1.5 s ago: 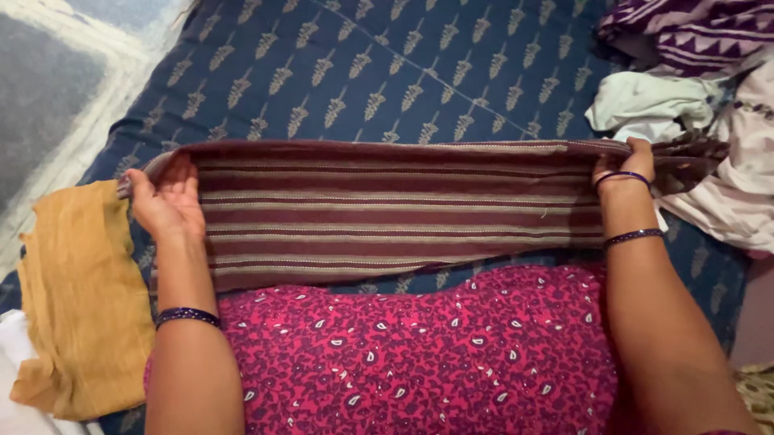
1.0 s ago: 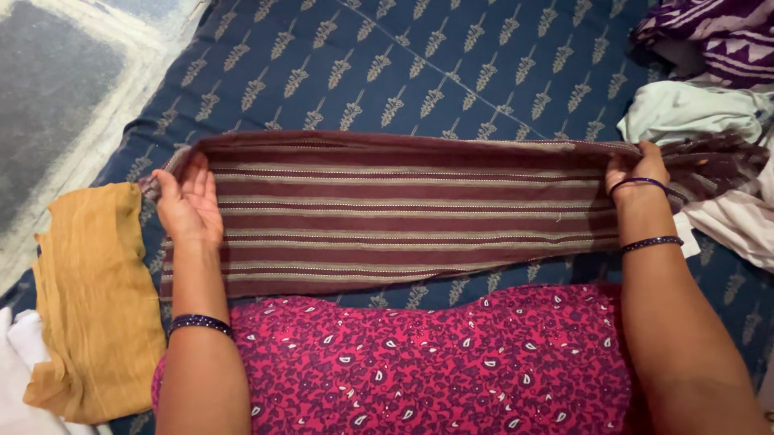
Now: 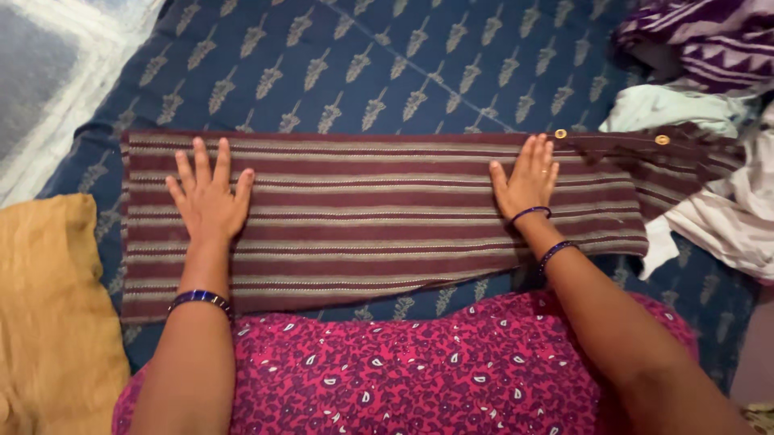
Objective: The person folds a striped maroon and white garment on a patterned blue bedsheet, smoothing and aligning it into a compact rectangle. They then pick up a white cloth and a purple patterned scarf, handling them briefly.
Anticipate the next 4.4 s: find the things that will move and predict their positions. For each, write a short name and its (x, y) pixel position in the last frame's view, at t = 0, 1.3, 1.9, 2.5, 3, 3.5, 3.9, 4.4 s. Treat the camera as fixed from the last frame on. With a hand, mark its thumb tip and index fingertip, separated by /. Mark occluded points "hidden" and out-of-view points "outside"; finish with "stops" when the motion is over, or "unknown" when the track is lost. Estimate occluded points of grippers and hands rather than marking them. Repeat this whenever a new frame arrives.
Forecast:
maroon and white striped garment: (411, 208) (406, 211) (389, 205) (397, 218) (389, 217) (389, 209) (391, 214) (400, 197)
left hand: (251, 172)/(223, 139) (241, 171)/(206, 147) (242, 180)/(210, 149) (183, 289)/(161, 252) (172, 282)/(148, 243) (163, 279)/(139, 244) (165, 290)/(139, 250) (216, 225)/(191, 223)
right hand: (495, 164)/(536, 137) (491, 161)/(532, 134) (487, 155)/(526, 129) (272, 269)/(282, 235) (387, 212)/(414, 179) (336, 205)/(363, 171) (344, 203)/(361, 158) (513, 220)/(527, 179)

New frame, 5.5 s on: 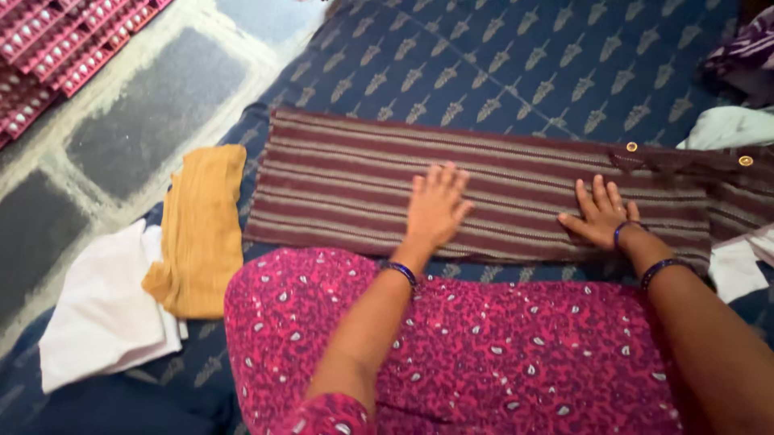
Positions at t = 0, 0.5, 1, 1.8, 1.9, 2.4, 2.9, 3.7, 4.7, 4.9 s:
maroon and white striped garment: (490, 196) (489, 194) (486, 200) (487, 189) (481, 192) (474, 193) (469, 201) (478, 199) (464, 186) (467, 188)
left hand: (467, 207)/(459, 175) (308, 161)/(275, 153) (432, 179)/(434, 152) (316, 141)/(302, 113) (316, 143)/(302, 115) (309, 143)/(295, 116) (416, 167)/(416, 134) (345, 132)/(314, 110) (300, 220)/(279, 171) (298, 226)/(275, 166)
right hand: (560, 219)/(583, 182) (560, 210)/(599, 177) (559, 212)/(597, 181) (376, 164)/(397, 126) (385, 168)/(404, 129) (598, 179)/(635, 148) (586, 178)/(623, 152) (607, 178)/(646, 150) (287, 231)/(303, 181) (316, 218)/(345, 173)

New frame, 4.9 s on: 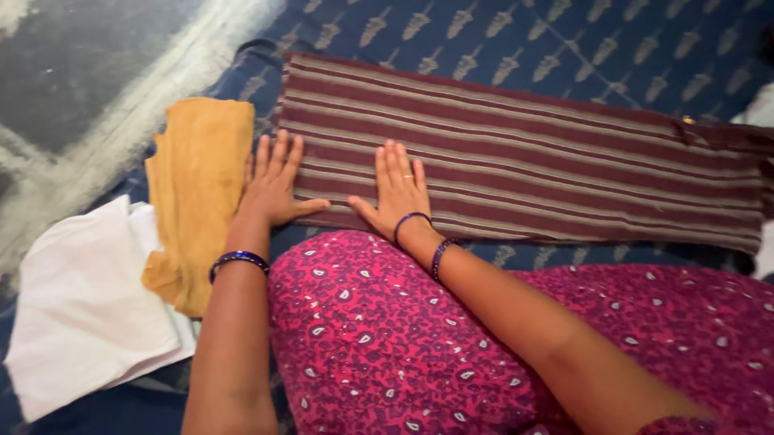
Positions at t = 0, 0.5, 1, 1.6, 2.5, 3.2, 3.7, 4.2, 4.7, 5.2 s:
maroon and white striped garment: (526, 167) (521, 164) (521, 161) (521, 162) (509, 173) (525, 154) (522, 168) (540, 158) (607, 233) (678, 109)
left hand: (326, 207)/(296, 137) (322, 210)/(291, 130) (324, 206)/(290, 130) (312, 189)/(279, 124) (390, 148)/(391, 122) (330, 172)/(317, 182) (313, 157)/(317, 155) (267, 134)/(270, 139) (195, 198)/(210, 197) (264, 155)/(280, 140)
right hand: (352, 199)/(383, 147) (588, 169)/(639, 167) (538, 156)/(585, 147) (614, 182)/(637, 142) (618, 192)/(629, 167) outside/(737, 207) (729, 197)/(698, 206) outside outside unknown

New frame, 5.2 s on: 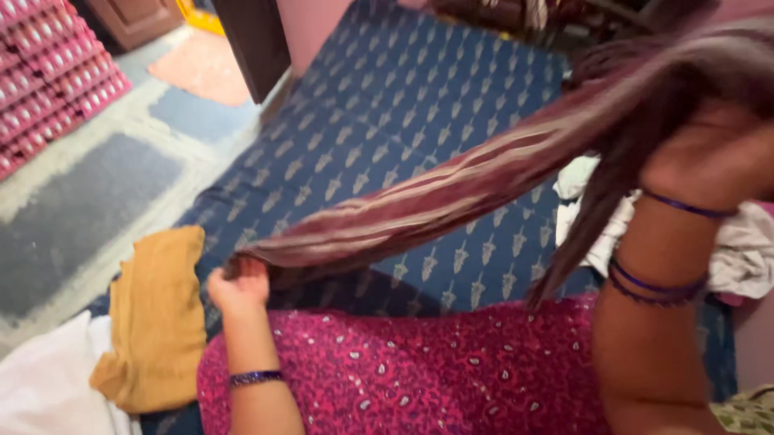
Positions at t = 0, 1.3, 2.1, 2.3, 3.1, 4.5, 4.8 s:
maroon and white striped garment: (466, 187) (329, 226) (341, 104) (351, 122) (315, 262) (404, 234) (408, 236)
left hand: (216, 266)/(231, 252) (304, 286)/(339, 262) (258, 211)/(283, 195) (245, 240)/(270, 224) (115, 334)/(143, 298) (217, 237)/(220, 236) (217, 238)/(223, 249)
right hand: (772, 54)/(754, 51) (344, 349)/(338, 336) (476, 137)/(465, 134) (501, 130)/(485, 124) (444, 218)/(436, 217) (551, 241)/(550, 248) (546, 251)/(547, 268)

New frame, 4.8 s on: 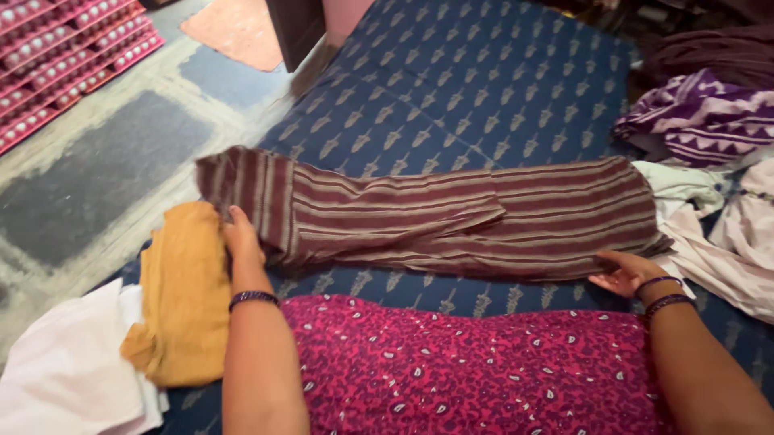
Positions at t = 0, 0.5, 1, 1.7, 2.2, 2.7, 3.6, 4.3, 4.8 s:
maroon and white striped garment: (441, 221) (447, 221) (451, 221) (448, 224) (448, 225) (444, 218) (437, 223) (435, 213) (468, 226)
left hand: (237, 207)/(244, 217) (292, 230)/(288, 233) (305, 246)/(290, 248) (251, 219)/(245, 215) (245, 214)/(229, 217) (227, 212)/(197, 201) (296, 177)/(279, 157) (307, 210)/(287, 179) (279, 236)/(274, 249)
right hand: (593, 250)/(590, 268) (594, 251)/(591, 252) (514, 274)/(513, 279) (312, 291)/(308, 275) (310, 306)/(308, 288) (386, 276)/(391, 257) (500, 210)/(502, 212) (439, 193)/(455, 167) (458, 335)/(441, 319)

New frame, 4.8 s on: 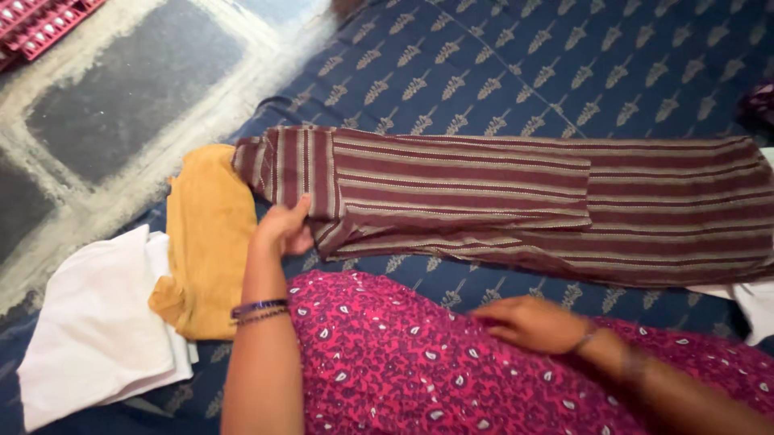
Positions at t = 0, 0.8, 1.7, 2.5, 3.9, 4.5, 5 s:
maroon and white striped garment: (514, 203) (500, 208) (499, 192) (501, 199) (491, 203) (486, 197) (466, 192)
left hand: (299, 196)/(293, 209) (251, 156)/(241, 150) (247, 144)/(237, 139) (271, 170)/(253, 171) (328, 145)/(319, 141) (348, 196)/(334, 151) (351, 210)/(323, 150)
right hand: (491, 330)/(473, 309) (351, 279)/(346, 246) (373, 224)/(377, 223) (349, 264)/(355, 264) (551, 177)/(573, 179) (478, 165)/(500, 138) (472, 181)/(496, 144)

